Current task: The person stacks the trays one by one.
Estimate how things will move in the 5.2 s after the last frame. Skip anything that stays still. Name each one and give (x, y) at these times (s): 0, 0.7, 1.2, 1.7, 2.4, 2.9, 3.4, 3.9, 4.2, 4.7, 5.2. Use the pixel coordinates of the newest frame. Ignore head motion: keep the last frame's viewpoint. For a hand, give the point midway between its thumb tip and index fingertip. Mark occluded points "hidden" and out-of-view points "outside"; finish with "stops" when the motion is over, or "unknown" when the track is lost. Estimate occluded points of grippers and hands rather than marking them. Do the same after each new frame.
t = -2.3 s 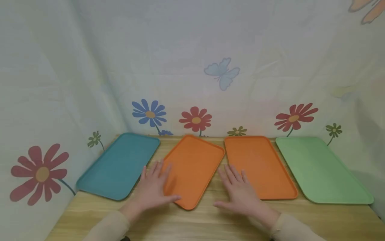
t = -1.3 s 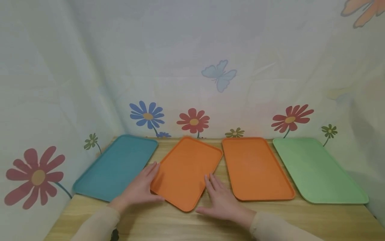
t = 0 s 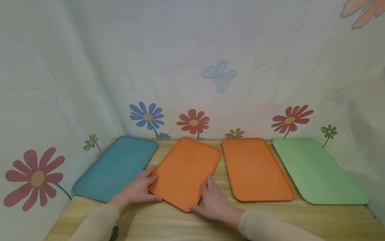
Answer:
orange plastic tray: (186, 171) (188, 171) (190, 171) (192, 171) (195, 170) stops
left hand: (158, 183) (162, 188) (164, 191) (167, 192) (171, 193) (172, 192) (172, 191) (178, 180) (185, 178) (199, 174) (209, 168)
right hand: (193, 192) (200, 189) (206, 186) (209, 185) (213, 182) (214, 182) (219, 178) (230, 177) (234, 174) (244, 171) (258, 169)

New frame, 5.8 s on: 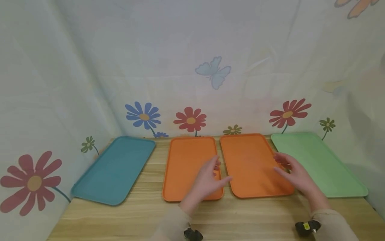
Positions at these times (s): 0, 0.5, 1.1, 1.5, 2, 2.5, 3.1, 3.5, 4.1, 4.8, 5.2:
left hand: (221, 164) (230, 173) (231, 177) (232, 179) (230, 180) (230, 180) (231, 178) (231, 176) (229, 174) (229, 174) (223, 172)
right hand: (267, 160) (271, 162) (271, 169) (274, 175) (275, 176) (273, 175) (274, 172) (275, 171) (275, 170) (278, 168) (276, 166)

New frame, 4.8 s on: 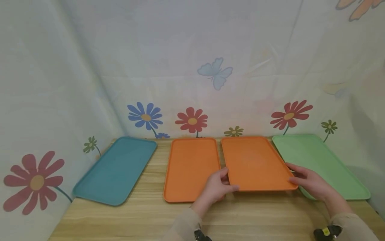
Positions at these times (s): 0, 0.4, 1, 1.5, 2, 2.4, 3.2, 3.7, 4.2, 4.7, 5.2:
orange plastic tray: (257, 163) (254, 159) (242, 156) (231, 154) (220, 156) (212, 158) (202, 162) (198, 163) (195, 165) stops
left hand: (230, 175) (224, 173) (212, 169) (199, 168) (188, 171) (180, 173) (170, 176) (167, 178) (164, 179) (163, 180) (162, 181)
right hand: (280, 170) (277, 167) (267, 165) (255, 164) (244, 167) (236, 168) (226, 172) (223, 173) (220, 174) (218, 175) (217, 177)

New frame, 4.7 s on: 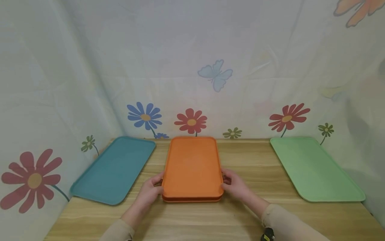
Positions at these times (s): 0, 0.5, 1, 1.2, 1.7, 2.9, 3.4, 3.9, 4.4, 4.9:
left hand: (161, 180) (161, 181) (161, 182) (161, 182) (161, 183) (161, 177) (169, 171) (176, 169) (184, 170) (192, 171)
right hand: (216, 176) (215, 177) (214, 176) (216, 177) (216, 178) (232, 176) (253, 167) (270, 162) (280, 163) (281, 167)

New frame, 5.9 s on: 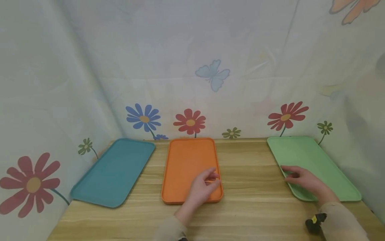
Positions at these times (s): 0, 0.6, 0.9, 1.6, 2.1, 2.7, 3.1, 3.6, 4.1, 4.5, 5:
light green plastic tray: (310, 168) (304, 170) (299, 171) (292, 173) stops
left hand: (214, 173) (230, 177) (235, 179) (251, 180) (259, 181) (264, 180) (265, 179) (266, 181) (267, 183) stops
right hand: (277, 172) (269, 174) (264, 176) (260, 175) (280, 168) (307, 172) (319, 173) (319, 179) (316, 179) stops

